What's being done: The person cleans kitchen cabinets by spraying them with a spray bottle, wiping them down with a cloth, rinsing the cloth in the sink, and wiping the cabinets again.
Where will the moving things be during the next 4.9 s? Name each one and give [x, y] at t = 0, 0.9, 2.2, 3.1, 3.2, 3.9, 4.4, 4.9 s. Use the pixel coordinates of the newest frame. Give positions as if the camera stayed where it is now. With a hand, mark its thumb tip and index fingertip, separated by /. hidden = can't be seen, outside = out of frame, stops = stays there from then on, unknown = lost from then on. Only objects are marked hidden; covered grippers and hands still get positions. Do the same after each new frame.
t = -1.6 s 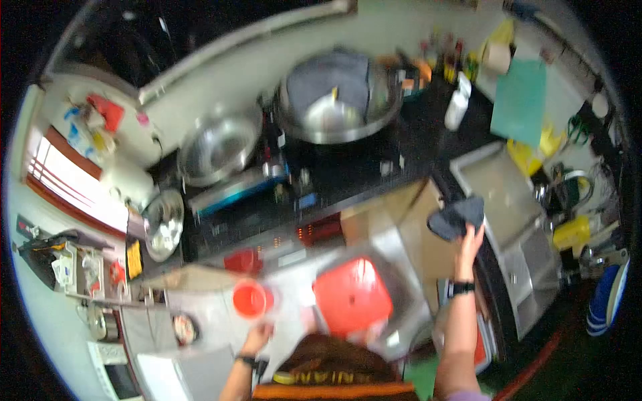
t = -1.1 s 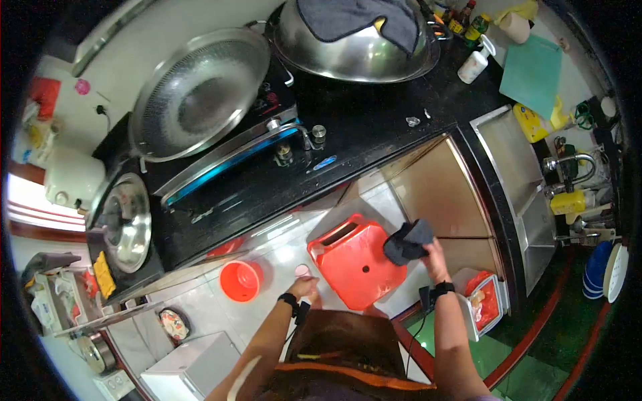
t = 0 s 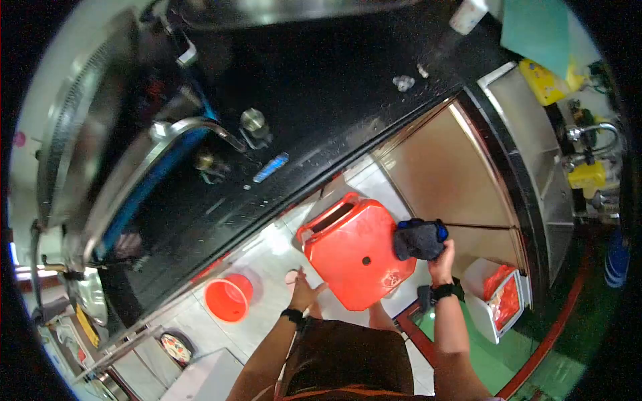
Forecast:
gray and blue cloth: [418, 240] [550, 226] [514, 177] hidden hidden hidden hidden hidden
left hand: [324, 281]/[304, 266] [322, 190]/[304, 139] outside unknown
right hand: [445, 235]/[437, 232] [568, 219]/[570, 214] [523, 185]/[533, 176] unknown

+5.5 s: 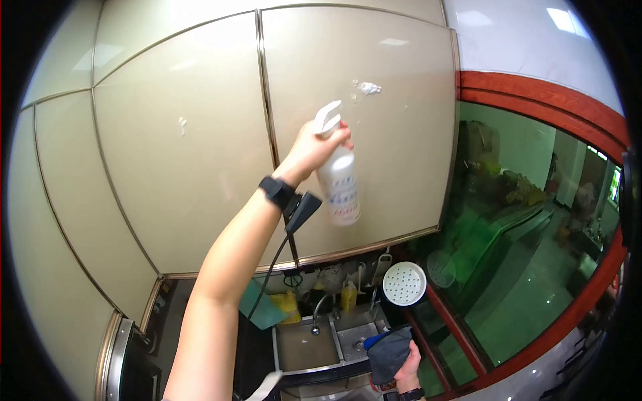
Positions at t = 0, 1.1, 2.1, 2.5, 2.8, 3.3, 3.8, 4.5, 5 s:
gray and blue cloth: [388, 353] [321, 213] [292, 77] [406, 49] [347, 122] [420, 107] [381, 150] [416, 214] [443, 61]
white spray bottle: [338, 172] [213, 251] [210, 236] [208, 233] [211, 235] [215, 237] [210, 236] stops
left hand: [347, 128]/[347, 130] [211, 232]/[209, 211] [206, 218]/[206, 202] [206, 217]/[206, 198] [205, 219]/[206, 212] stops
right hand: [413, 338]/[397, 332] [296, 220]/[297, 203] [258, 43]/[260, 28] [402, 4]/[420, 2] [317, 94]/[325, 74] [402, 70]/[412, 60] [363, 131]/[372, 117] [408, 197]/[429, 192] [435, 15]/[442, 9]

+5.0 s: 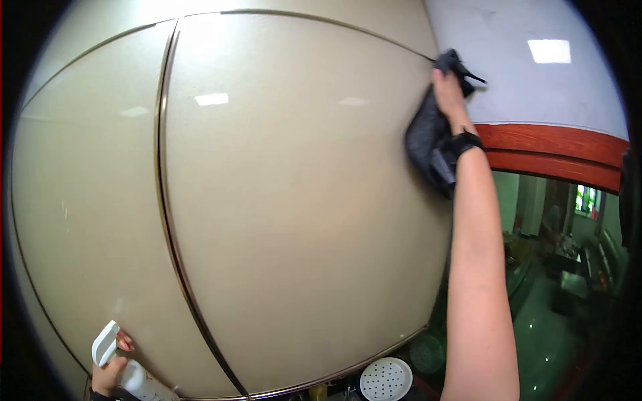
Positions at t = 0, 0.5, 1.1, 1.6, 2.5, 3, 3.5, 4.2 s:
gray and blue cloth: [436, 128] [428, 292] [356, 363] [290, 386] [207, 137] [98, 279] [184, 161] [176, 333]
right hand: [433, 66]/[439, 60] [441, 254]/[454, 238] [388, 331]/[404, 327] [308, 364]/[330, 361] [169, 50]/[204, 32] [91, 316]/[80, 296] [139, 81]/[162, 47] [153, 288]/[146, 261]

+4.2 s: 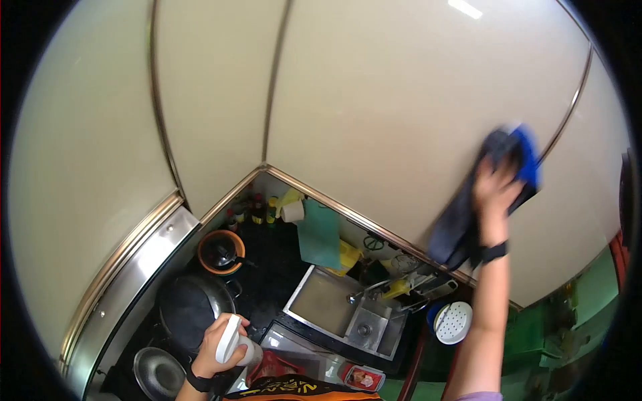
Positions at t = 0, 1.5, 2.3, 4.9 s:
gray and blue cloth: [483, 195] [298, 151] [304, 120] [553, 60]
white spray bottle: [242, 349] [231, 325] [209, 355] [193, 329]
left hand: [246, 345]/[245, 331] [238, 311]/[242, 300] [213, 347]/[215, 333] [222, 363]/[224, 345]
right hand: [488, 154]/[508, 139] [287, 131]/[288, 116] [292, 93]/[301, 86] unknown

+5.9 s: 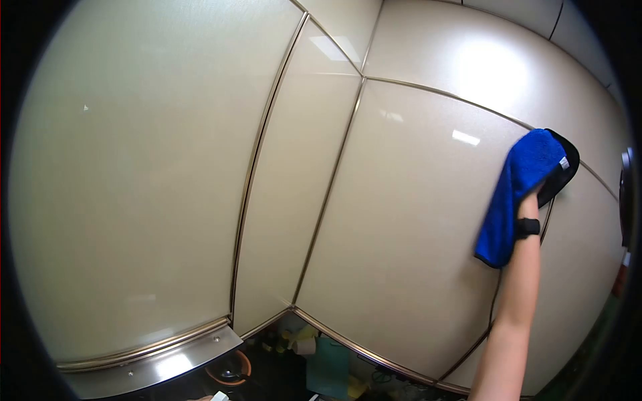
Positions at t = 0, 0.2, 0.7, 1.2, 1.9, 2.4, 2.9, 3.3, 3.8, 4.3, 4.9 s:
gray and blue cloth: [522, 188] [446, 167] [364, 145] [339, 322] [441, 303] [410, 385] [317, 336] [322, 341] outside outside outside
white spray bottle: [219, 397] [218, 382] [222, 370] [229, 386] [236, 387] [236, 383] [231, 379] [242, 386] [299, 367] [310, 359] [362, 394]
left hand: outside [229, 399]/[234, 384] [226, 367]/[225, 349] [223, 377]/[225, 351] [233, 373]/[213, 332] [240, 373]/[219, 335] [233, 376]/[227, 367] [238, 372]/[224, 347] [302, 343]/[304, 341] [312, 333]/[314, 332] [380, 377]/[380, 378]
right hand: [521, 149]/[528, 142] [461, 126]/[467, 113] [368, 107]/[369, 95] [331, 318]/[322, 303] [444, 277]/[458, 251] [408, 386]/[399, 377] [316, 345]/[314, 341] [321, 349]/[319, 346] outside/[408, 393] outside outside

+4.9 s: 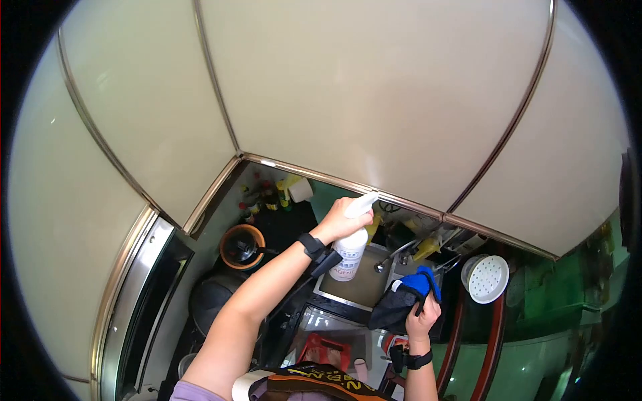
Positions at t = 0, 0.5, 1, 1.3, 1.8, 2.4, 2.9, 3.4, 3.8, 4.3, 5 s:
gray and blue cloth: [407, 297] [402, 244] [284, 187] [254, 177] [263, 177] [276, 181] [255, 166] [265, 198] [241, 172] [260, 200] [265, 180]
white spray bottle: [351, 244] [342, 262] [259, 312] [240, 321] [257, 322] [247, 326] [260, 331] [258, 344] [243, 349] [250, 357] [255, 357]
left hand: [368, 215]/[369, 216] [348, 244]/[353, 236] [258, 304]/[262, 294] [240, 316]/[242, 307] [258, 317]/[261, 307] [248, 322]/[249, 312] [260, 327]/[263, 318] [259, 339]/[261, 332] [242, 346]/[245, 338] [250, 352]/[251, 344] [254, 352]/[256, 342]
right hand: [419, 299]/[422, 280] [407, 248]/[403, 236] [286, 185]/[277, 168] [255, 179]/[250, 168] [258, 174]/[251, 164] [278, 183]/[266, 167] [259, 175]/[247, 160] [264, 188]/[262, 175] [243, 150]/[240, 151] [285, 166]/[278, 167] [254, 175]/[246, 160]

